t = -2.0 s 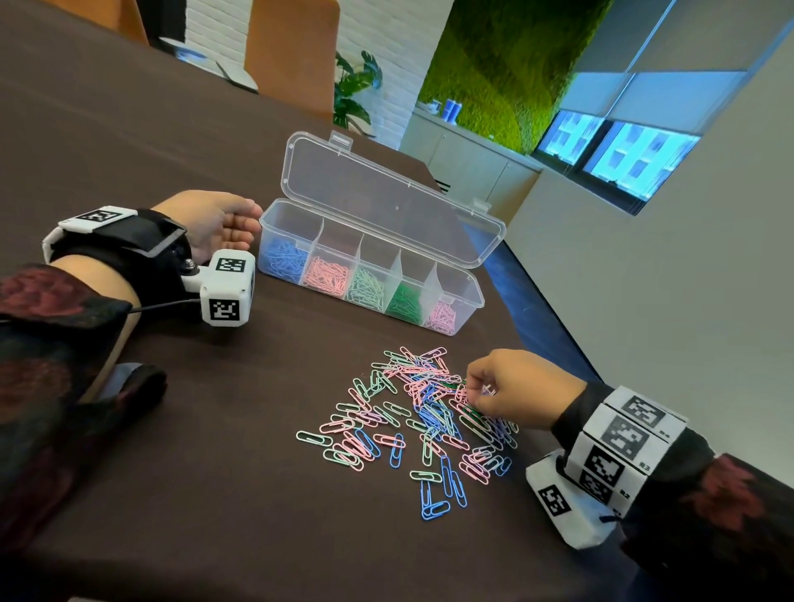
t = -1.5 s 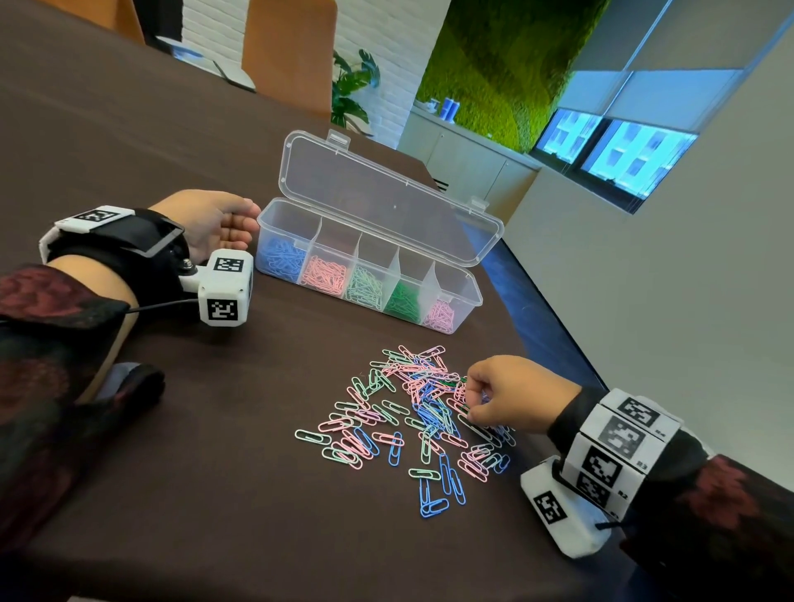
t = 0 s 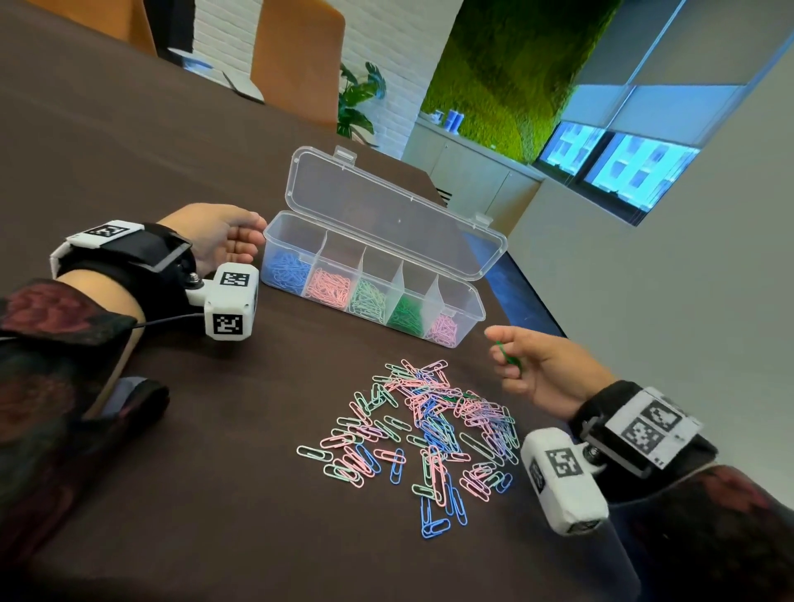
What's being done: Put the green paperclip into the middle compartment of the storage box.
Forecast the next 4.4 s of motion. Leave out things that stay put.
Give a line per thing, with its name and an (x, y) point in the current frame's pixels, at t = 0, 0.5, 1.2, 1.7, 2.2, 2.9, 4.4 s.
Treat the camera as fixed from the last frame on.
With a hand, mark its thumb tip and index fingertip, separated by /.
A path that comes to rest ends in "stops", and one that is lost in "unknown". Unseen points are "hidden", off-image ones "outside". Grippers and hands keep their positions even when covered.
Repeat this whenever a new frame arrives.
right hand: (497, 353)/(490, 337) (467, 404)/(468, 395) (451, 400)/(464, 393) (451, 354)/(464, 352) (439, 400)/(443, 389) (454, 364)/(461, 371) (464, 230)/(447, 237)

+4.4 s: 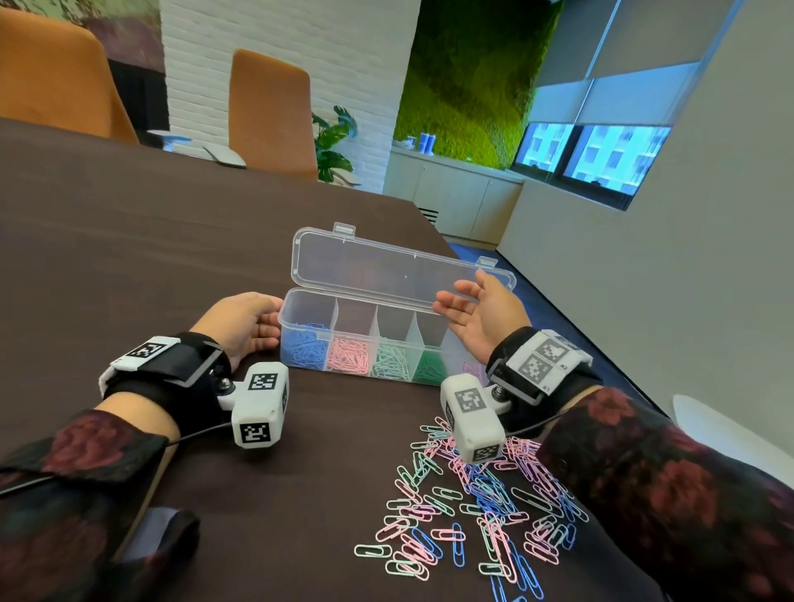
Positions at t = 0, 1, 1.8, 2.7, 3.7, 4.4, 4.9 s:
bunch of pink paperclips: hidden hidden (535, 411) (529, 419) (517, 418) (509, 405) hidden
right hand: (471, 276)/(456, 287) (513, 440)/(507, 432) (524, 388)/(517, 372) (511, 406)/(505, 401) (501, 439)/(511, 442) (518, 367)/(482, 381) (504, 364)/(530, 390)

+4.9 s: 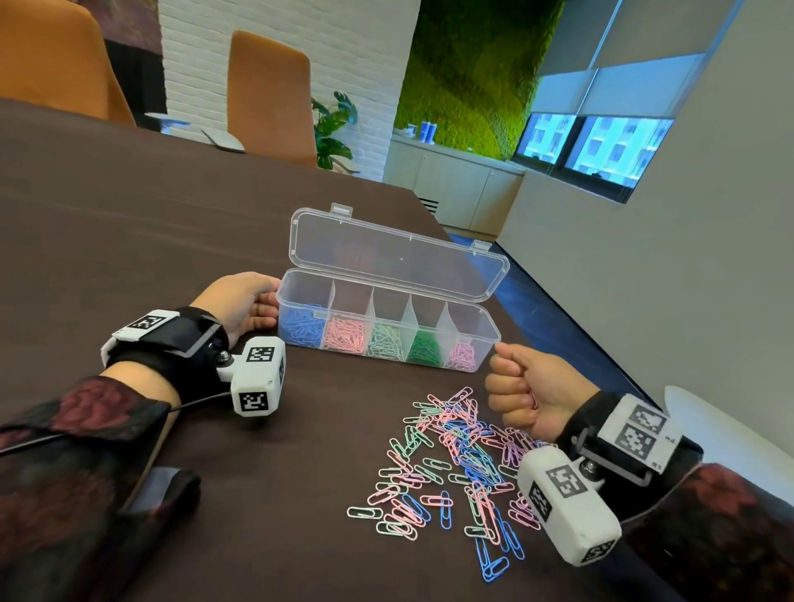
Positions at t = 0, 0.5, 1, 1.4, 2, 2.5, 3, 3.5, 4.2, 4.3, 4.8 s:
right hand: (494, 345)/(518, 369) (451, 325)/(447, 319) (386, 265)/(380, 248) (376, 260)/(364, 244) (479, 403)/(464, 393) (468, 402)/(472, 396) (474, 423)/(465, 409) (489, 394)/(497, 390) (487, 364)/(485, 359) (477, 392)/(478, 388) (468, 404)/(477, 402)

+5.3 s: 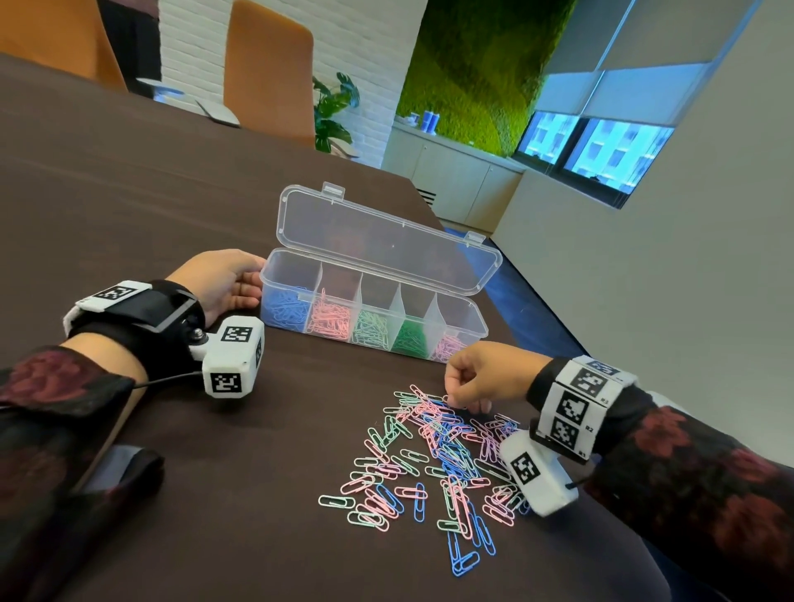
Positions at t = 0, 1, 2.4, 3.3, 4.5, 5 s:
bunch of pink paperclips: hidden hidden (455, 371) (430, 366) (398, 348) (371, 313)
right hand: (448, 402)/(452, 396) (457, 403)/(448, 393) (445, 365)/(425, 355) (431, 381)/(447, 369) (395, 345)/(406, 339) (348, 275)/(350, 270)

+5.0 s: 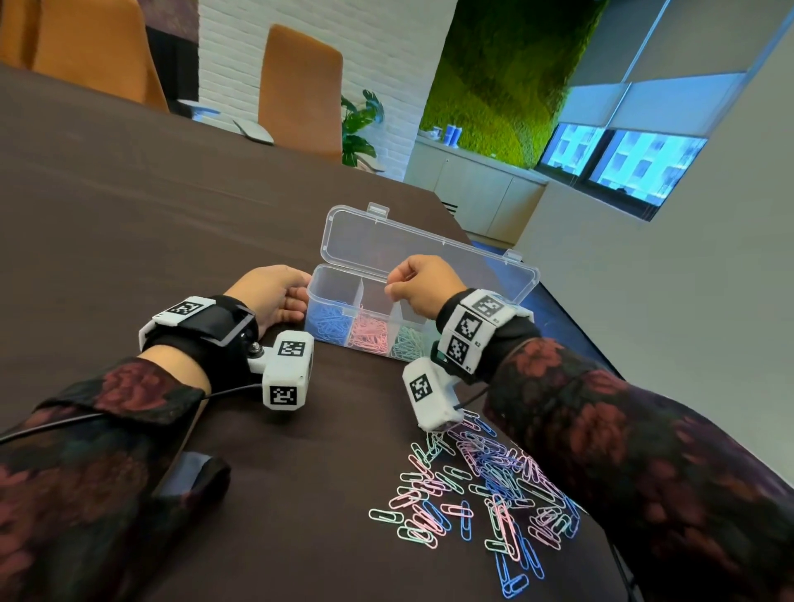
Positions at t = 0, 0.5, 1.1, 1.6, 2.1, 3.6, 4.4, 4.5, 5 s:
bunch of pink paperclips: (412, 329) (387, 297) hidden hidden hidden hidden hidden hidden hidden
right hand: (388, 291)/(391, 286) (394, 247)/(389, 263) (462, 344)/(455, 344) (423, 344)/(402, 348) (418, 345)/(413, 341) (413, 355)/(413, 345) (400, 349)/(412, 345) (400, 345)/(409, 341) (406, 319)/(413, 319)

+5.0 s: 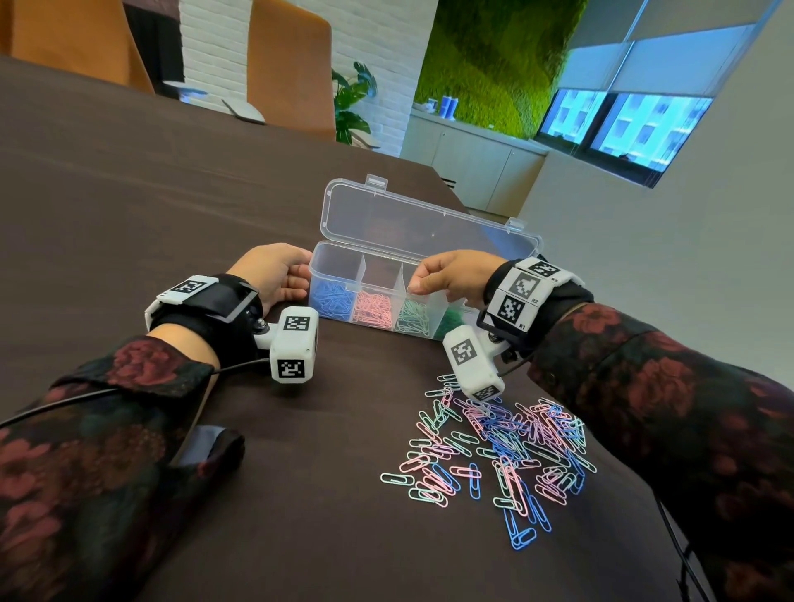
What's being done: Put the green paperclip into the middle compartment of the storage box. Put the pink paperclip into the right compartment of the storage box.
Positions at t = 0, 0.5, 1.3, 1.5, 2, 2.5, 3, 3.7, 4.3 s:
left hand: (316, 257)/(322, 262) (314, 257)/(319, 261) (293, 227)/(299, 232) (331, 224)/(338, 228) (440, 398)/(450, 367) (453, 385)/(446, 379) (453, 361)/(453, 352) (433, 416)/(436, 398) (427, 423)/(420, 410)
right hand: (409, 292)/(415, 291) (399, 256)/(409, 254) (570, 292)/(572, 294) (567, 311)/(569, 315) (572, 315)/(566, 318) (573, 316)/(567, 317) (569, 314)/(564, 322) (570, 317)/(564, 315) (570, 317)/(562, 315)

